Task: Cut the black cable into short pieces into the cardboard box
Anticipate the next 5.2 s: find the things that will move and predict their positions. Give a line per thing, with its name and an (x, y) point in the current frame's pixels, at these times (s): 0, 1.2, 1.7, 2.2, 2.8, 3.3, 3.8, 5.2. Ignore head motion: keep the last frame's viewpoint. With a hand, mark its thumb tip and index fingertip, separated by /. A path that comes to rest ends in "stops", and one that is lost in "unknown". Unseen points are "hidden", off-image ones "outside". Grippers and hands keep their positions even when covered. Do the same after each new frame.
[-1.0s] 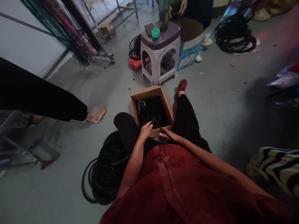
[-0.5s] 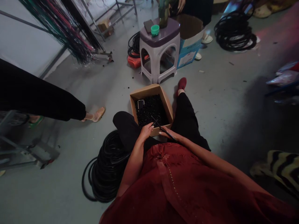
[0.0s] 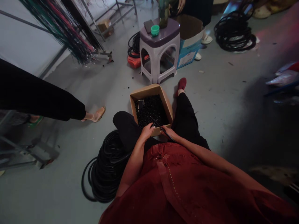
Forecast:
black scissors: (161, 127) (159, 127) (159, 127) (161, 126) (165, 125) (168, 123) hidden (163, 126)
black cable: (153, 125) (152, 125) (152, 125) (153, 125) (159, 129) (160, 127) (149, 119) (153, 122)
left hand: (154, 127)/(155, 124) (153, 127)/(154, 127) (152, 127)/(154, 127) (154, 127)/(156, 128) (159, 133)/(161, 129) (158, 132)/(160, 128) (149, 123)/(148, 118) (152, 125)/(154, 121)
right hand: (161, 132)/(160, 130) (161, 132)/(160, 130) (161, 132)/(160, 130) (160, 130)/(161, 129) (161, 129)/(162, 125) (164, 125)/(165, 122) unknown

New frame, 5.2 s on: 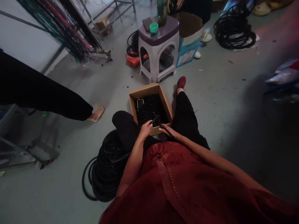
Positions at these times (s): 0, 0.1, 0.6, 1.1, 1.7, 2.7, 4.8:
black cable: (152, 121) (152, 121) (153, 124) (154, 124) (152, 123) (157, 127) (148, 114)
left hand: (152, 125)/(153, 121) (152, 125)/(153, 121) (153, 126)/(154, 122) (153, 127)/(154, 123) (152, 126)/(153, 123) (158, 129)/(159, 127) (148, 120)/(146, 115)
right hand: (159, 130)/(158, 126) (159, 130)/(158, 126) (159, 131)/(158, 127) (161, 131)/(160, 128) (161, 130)/(161, 129) (160, 123)/(161, 120) unknown

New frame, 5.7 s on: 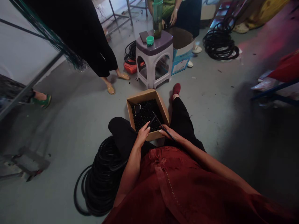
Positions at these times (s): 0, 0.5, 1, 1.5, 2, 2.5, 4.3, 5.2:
black scissors: (162, 126) (162, 127) (161, 129) stops
right hand: (159, 131)/(159, 127) (161, 132)/(160, 127) (160, 133)/(160, 132) (158, 136)/(157, 134) (156, 136)/(157, 134) (156, 134)/(156, 134) (158, 134)/(158, 132) (159, 133)/(158, 132)

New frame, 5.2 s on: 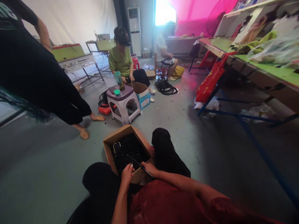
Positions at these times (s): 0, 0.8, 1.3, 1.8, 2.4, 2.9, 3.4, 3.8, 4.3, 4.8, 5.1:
black scissors: (141, 166) (143, 161) (144, 161) (145, 162) (141, 166) stops
black cable: (132, 164) (133, 164) (139, 167) (139, 172) (128, 162) (129, 163) stops
left hand: (132, 164)/(133, 164) (134, 163)/(135, 164) (140, 173)/(136, 164) (140, 176)/(142, 169) (128, 166)/(128, 162) (129, 167)/(129, 162) (130, 167)/(131, 163) (131, 167)/(133, 164) (131, 166)/(134, 166) (131, 165)/(133, 171) (131, 166)/(133, 171)
right hand: (142, 170)/(141, 169) (142, 167)/(143, 165) (139, 165)/(141, 164) (142, 165)/(143, 161) (139, 173)/(140, 168) (139, 174)/(139, 170) unknown

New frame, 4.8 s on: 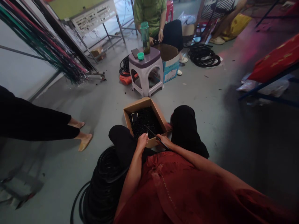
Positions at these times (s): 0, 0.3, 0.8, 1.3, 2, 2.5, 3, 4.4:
black cable: (147, 133) (147, 132) (147, 132) (146, 132) (145, 132) (156, 139) (156, 139) (144, 129)
left hand: (148, 133)/(149, 138) (148, 133)/(149, 138) (147, 134)/(149, 138) (147, 134)/(148, 138) (147, 135)/(147, 132) (155, 143)/(157, 140) (155, 144)/(158, 142) (143, 133)/(143, 129)
right hand: (157, 141)/(156, 140) (157, 141)/(156, 141) (157, 141)/(157, 141) (157, 141)/(157, 141) (156, 140)/(158, 139) (156, 136)/(158, 135) (157, 137)/(158, 134) (155, 136)/(156, 135)

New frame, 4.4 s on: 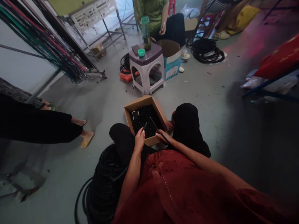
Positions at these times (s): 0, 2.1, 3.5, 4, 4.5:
black scissors: (158, 131) (156, 135) (162, 132) (162, 131) (164, 130)
black cable: (144, 127) (148, 131) (145, 133) (157, 138) (157, 138)
left hand: (144, 131)/(144, 127) (148, 135)/(148, 131) (147, 135)/(148, 133) (159, 144)/(161, 139) unknown

